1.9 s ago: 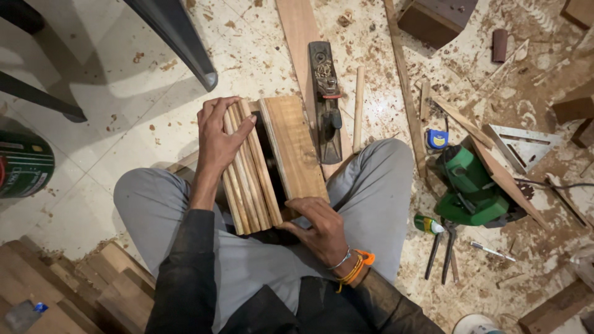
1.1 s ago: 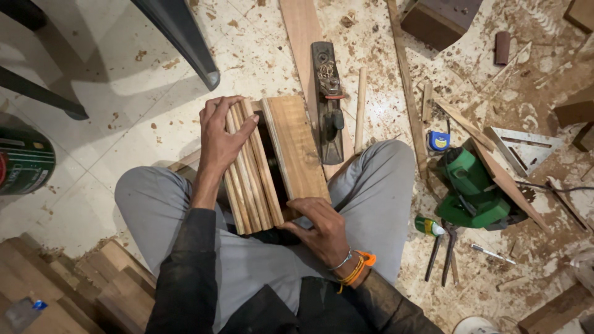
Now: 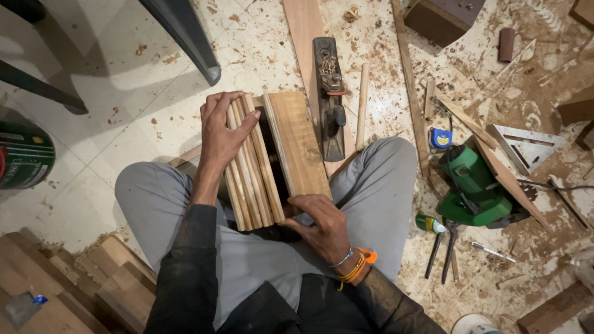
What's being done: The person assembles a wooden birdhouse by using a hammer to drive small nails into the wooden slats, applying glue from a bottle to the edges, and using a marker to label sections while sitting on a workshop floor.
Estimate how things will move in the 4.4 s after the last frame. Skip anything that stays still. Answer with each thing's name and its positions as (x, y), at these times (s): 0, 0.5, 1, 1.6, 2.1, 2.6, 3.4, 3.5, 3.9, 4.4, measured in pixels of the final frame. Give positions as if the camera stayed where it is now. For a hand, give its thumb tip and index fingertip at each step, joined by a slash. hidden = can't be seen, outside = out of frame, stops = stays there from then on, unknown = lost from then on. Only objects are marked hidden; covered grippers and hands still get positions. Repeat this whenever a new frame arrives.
left hand: (258, 116)/(243, 96) (257, 116)/(242, 96) (258, 121)/(243, 95) (260, 129)/(244, 95) (262, 127)/(246, 98) (261, 118)/(249, 98) (262, 117)/(251, 97) (262, 117)/(251, 97) (262, 116)/(250, 94) (246, 126)/(224, 98)
right hand: (284, 222)/(291, 200) (284, 222)/(292, 200) (285, 221)/(292, 199) (286, 221)/(293, 198) (287, 221)/(288, 205) (297, 218)/(293, 207) (297, 218)/(293, 208) (295, 219)/(293, 208) (290, 219)/(293, 206) (288, 222)/(293, 207)

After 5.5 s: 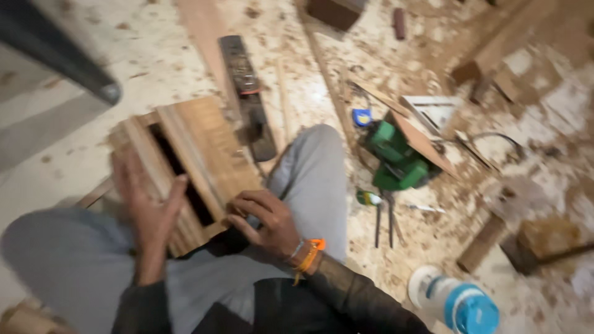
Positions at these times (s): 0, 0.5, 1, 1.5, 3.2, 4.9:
long rounded wooden stick: (325, 74) (324, 97) (333, 81) (344, 59) (334, 166) (288, 75)
short rounded wooden slat: (192, 164) (198, 168) (205, 171) (210, 175) stops
right hand: (234, 214)/(237, 199) (340, 154)/(339, 152) (340, 161)/(341, 160) (359, 173)/(353, 183) (339, 210)/(336, 197) (412, 188)/(412, 181)

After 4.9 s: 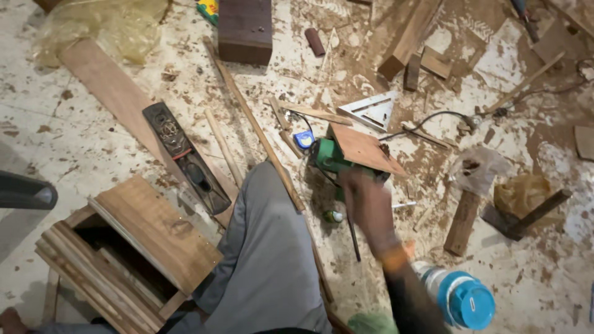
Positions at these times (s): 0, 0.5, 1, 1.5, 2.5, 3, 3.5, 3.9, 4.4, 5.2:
long rounded wooden stick: (254, 125) (254, 125) (254, 125) (254, 125) (254, 125) (230, 98) (144, 242) (70, 252) (78, 248) (65, 245)
flat pale wooden strip: (316, 113) (264, 145) (196, 188) (100, 249) (128, 263) (128, 263) (128, 263) hidden hidden hidden
right hand: (345, 186)/(342, 179) (308, 107)/(311, 99) (207, 214)/(209, 206) (121, 288)/(101, 267) (238, 201)/(236, 193) (252, 129)/(261, 121) (154, 263)/(156, 241) (111, 295)/(99, 268) (119, 286)/(108, 263) (132, 300)/(120, 281)

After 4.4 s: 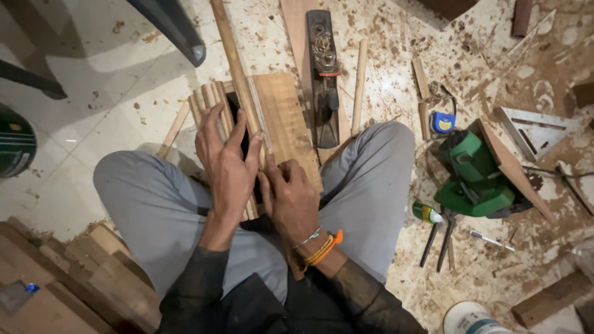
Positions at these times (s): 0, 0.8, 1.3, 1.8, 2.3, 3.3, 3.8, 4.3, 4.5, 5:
long rounded wooden stick: (252, 125) (246, 118) (228, 102) (228, 101) (228, 94) hidden hidden (240, 111) (213, 94) (211, 109)
left hand: (260, 138)/(243, 115) (258, 146)/(245, 118) (257, 146)/(244, 123) (265, 158)/(252, 134) (267, 161)/(253, 138) (315, 165)/(319, 149) (297, 170)/(294, 148) (273, 184)/(270, 164) (268, 185)/(263, 164) (267, 189)/(263, 170)
right hand: (262, 176)/(266, 152) (270, 195)/(271, 175) (276, 226)/(276, 204) (274, 207)/(276, 192) (273, 207)/(281, 186) (317, 226)/(321, 221) (316, 234)/(323, 217) (287, 218)/(299, 190) (286, 215)/(297, 187) (284, 221)/(295, 192)

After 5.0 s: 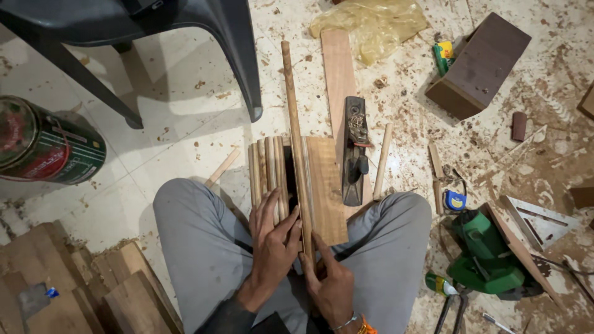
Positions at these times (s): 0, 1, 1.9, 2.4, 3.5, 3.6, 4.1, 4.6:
long rounded wooden stick: (297, 148) (294, 148) (293, 146) (302, 150) (392, 160) (390, 163) (384, 158) (390, 186)
left hand: (298, 222)/(296, 207) (294, 223)/(294, 207) (285, 221)/(293, 202) (284, 221)/(293, 202) (288, 205)/(248, 176) (288, 201)/(249, 172) (286, 201)/(252, 168) (270, 206)/(245, 189)
right hand: (304, 255)/(316, 231) (300, 257)/(315, 230) (298, 256)/(314, 229) (311, 259)/(325, 235) (369, 247)/(385, 232) (368, 248)/(384, 233) (362, 242)/(377, 227) (386, 258)/(393, 250)

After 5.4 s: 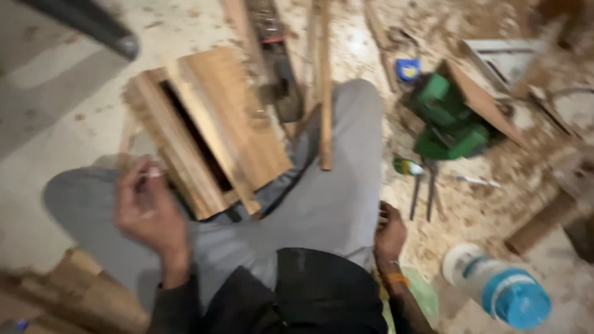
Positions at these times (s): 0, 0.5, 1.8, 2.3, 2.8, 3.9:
flat pale wooden strip: (212, 135) (202, 133) (203, 135) (202, 167) (241, 134) (208, 128)
white marker pen: (476, 181) (476, 181) (476, 181) (476, 181) (476, 181) (378, 238)
left hand: (151, 168)/(146, 159) (216, 162)/(197, 149) (211, 159)/(199, 148) (207, 161)/(197, 149) (236, 153)/(228, 137) (223, 141)/(208, 109)
right hand: (380, 213)/(382, 199) (297, 169)/(305, 151) (263, 322)/(255, 314) (353, 263)/(350, 254) (408, 238)/(410, 236) (389, 225)/(380, 221)

